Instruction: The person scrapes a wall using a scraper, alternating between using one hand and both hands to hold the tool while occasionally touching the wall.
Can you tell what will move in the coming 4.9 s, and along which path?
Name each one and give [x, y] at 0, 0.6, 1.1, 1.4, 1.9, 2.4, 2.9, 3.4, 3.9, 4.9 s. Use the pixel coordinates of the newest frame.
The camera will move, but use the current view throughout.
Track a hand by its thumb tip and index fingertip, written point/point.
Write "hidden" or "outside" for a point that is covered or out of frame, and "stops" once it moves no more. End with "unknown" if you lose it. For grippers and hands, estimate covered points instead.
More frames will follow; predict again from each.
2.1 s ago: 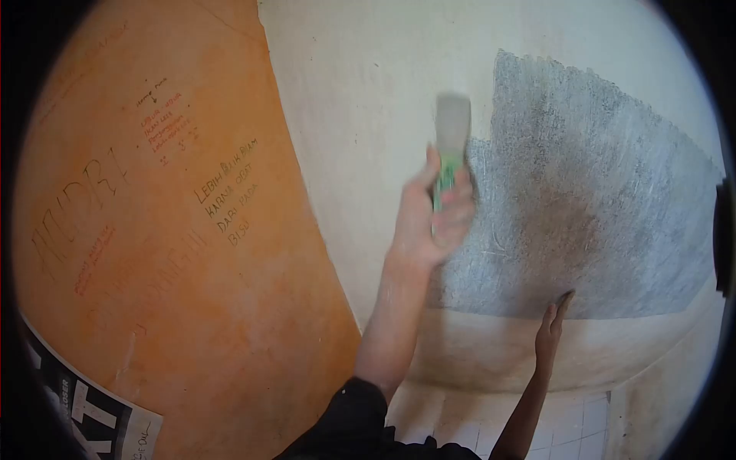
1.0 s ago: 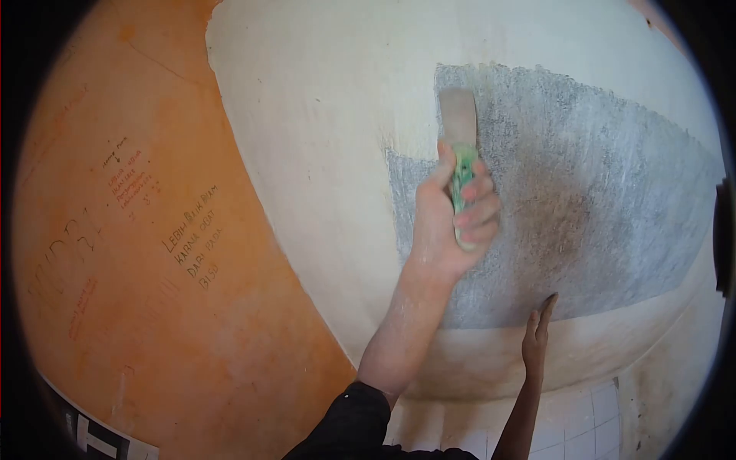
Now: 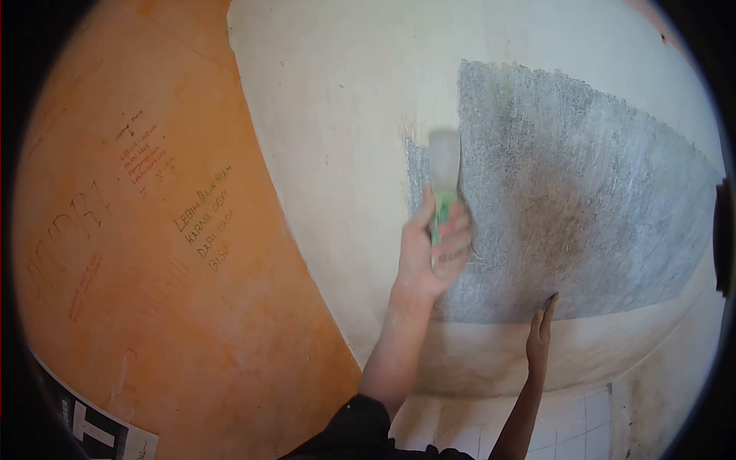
scraper with green handle: [443, 193] [456, 187] [454, 202] [451, 236] [461, 211] [471, 217] [452, 162] [487, 225] [442, 145] [450, 219]
left hand: [428, 193]/[448, 213] [435, 187]/[465, 206] [433, 197]/[458, 218] [436, 225]/[458, 247] [440, 205]/[465, 225] [453, 212]/[479, 233] [437, 162]/[467, 177] [465, 213]/[487, 230] [425, 151]/[452, 166] [368, 285]/[329, 278]

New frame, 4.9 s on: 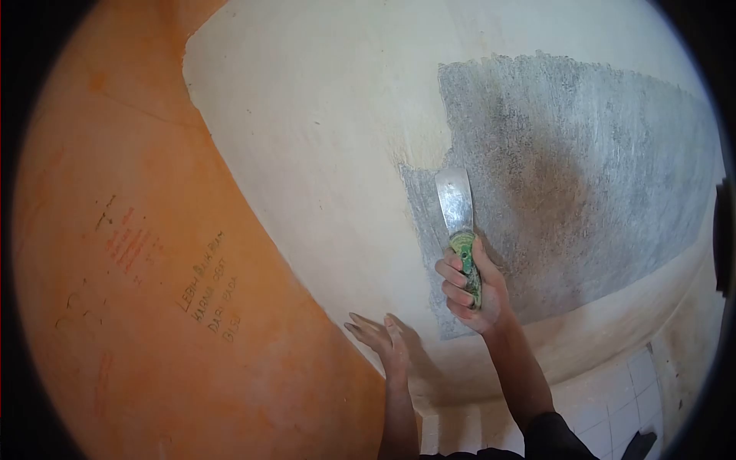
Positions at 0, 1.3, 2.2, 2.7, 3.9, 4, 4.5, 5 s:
scraper with green handle: [462, 239] [445, 185] [437, 199] [431, 248] [442, 234] [455, 260] [451, 218] [460, 249]
right hand: [479, 236]/[455, 263] [468, 186]/[441, 230] [461, 187]/[437, 235] [453, 235]/[428, 278] [465, 218]/[443, 266] [475, 245]/[455, 289] [471, 200]/[448, 244] [480, 238]/[459, 281]

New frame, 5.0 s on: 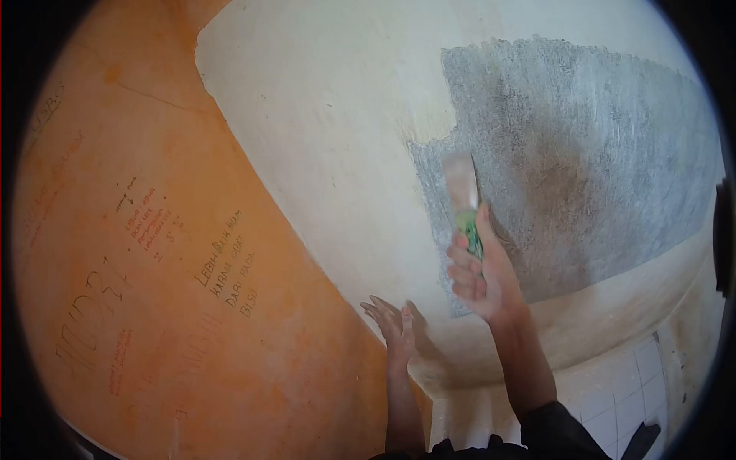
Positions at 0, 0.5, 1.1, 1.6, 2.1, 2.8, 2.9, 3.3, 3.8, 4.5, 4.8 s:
scraper with green handle: [467, 220] [460, 207] [473, 220] [471, 196] [462, 210] [439, 204] [428, 152] [430, 158] [440, 231] [440, 207] [446, 214]
right hand: [485, 209]/[467, 250] [477, 198]/[458, 235] [488, 204]/[470, 244] [493, 181]/[474, 223] [480, 197]/[459, 236] [457, 196]/[438, 234] [451, 144]/[428, 187] [454, 150]/[429, 190] [457, 214]/[438, 251] [463, 198]/[442, 238] [467, 201]/[449, 242]

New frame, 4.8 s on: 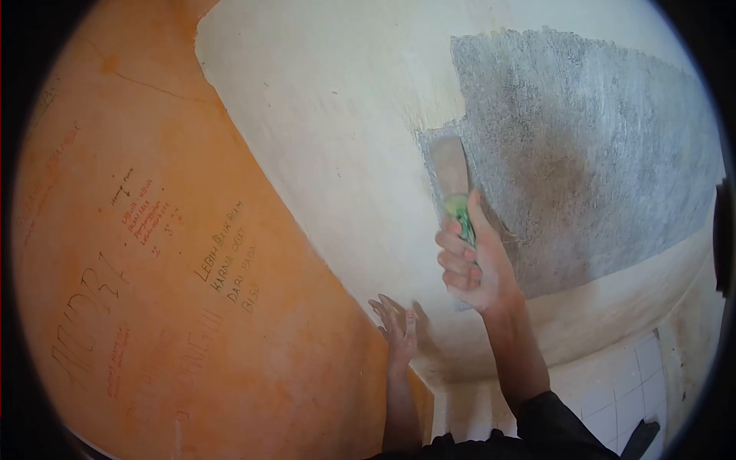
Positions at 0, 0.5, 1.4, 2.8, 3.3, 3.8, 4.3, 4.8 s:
scraper with green handle: [457, 205] [456, 214] [441, 193] [447, 210] [437, 189] [452, 208] [448, 192] [442, 186]
right hand: [477, 192]/[460, 233] [471, 200]/[452, 239] [460, 188]/[436, 231] [465, 197]/[441, 239] [460, 175]/[435, 213] [469, 189]/[443, 227] [472, 183]/[446, 226] [465, 172]/[441, 216]

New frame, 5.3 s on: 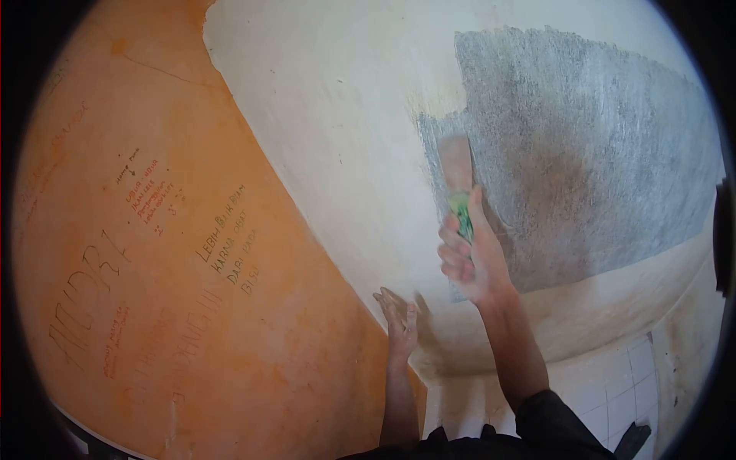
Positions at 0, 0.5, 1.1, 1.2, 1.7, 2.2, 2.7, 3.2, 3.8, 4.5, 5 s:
scraper with green handle: [461, 201] [456, 180] [450, 143] [445, 145] [451, 179] [447, 163] [448, 177] [467, 187] [477, 167] [473, 114] [490, 190]
right hand: [476, 183]/[452, 221] [478, 167]/[453, 207] [472, 136]/[447, 174] [471, 128]/[445, 170] [472, 169]/[450, 211] [468, 148]/[446, 189] [466, 169]/[448, 210] [487, 184]/[468, 221] [497, 154]/[478, 193] [493, 110]/[469, 147] [505, 166]/[484, 203]

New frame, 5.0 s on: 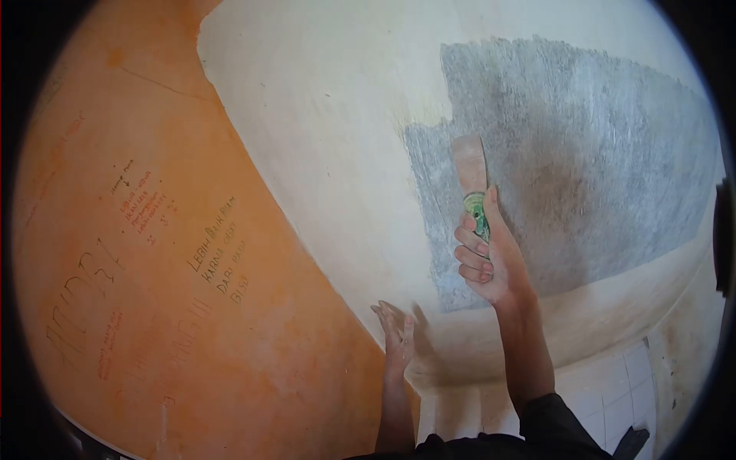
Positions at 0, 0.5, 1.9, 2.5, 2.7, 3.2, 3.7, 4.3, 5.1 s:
scraper with green handle: [475, 202] [464, 178] [471, 187] [460, 169] [458, 200] [450, 129] [451, 172] [458, 183] [453, 177]
left hand: [409, 313]/[380, 300] [407, 316]/[379, 301] [481, 200]/[461, 183] [472, 182]/[447, 170] [470, 209]/[445, 194] [462, 146]/[437, 132] [463, 182]/[437, 171] [469, 194]/[448, 179] [471, 195]/[452, 175]
right hand: [490, 179]/[468, 215] [486, 162]/[465, 202] [536, 284]/[579, 261] [538, 285]/[575, 263] unknown

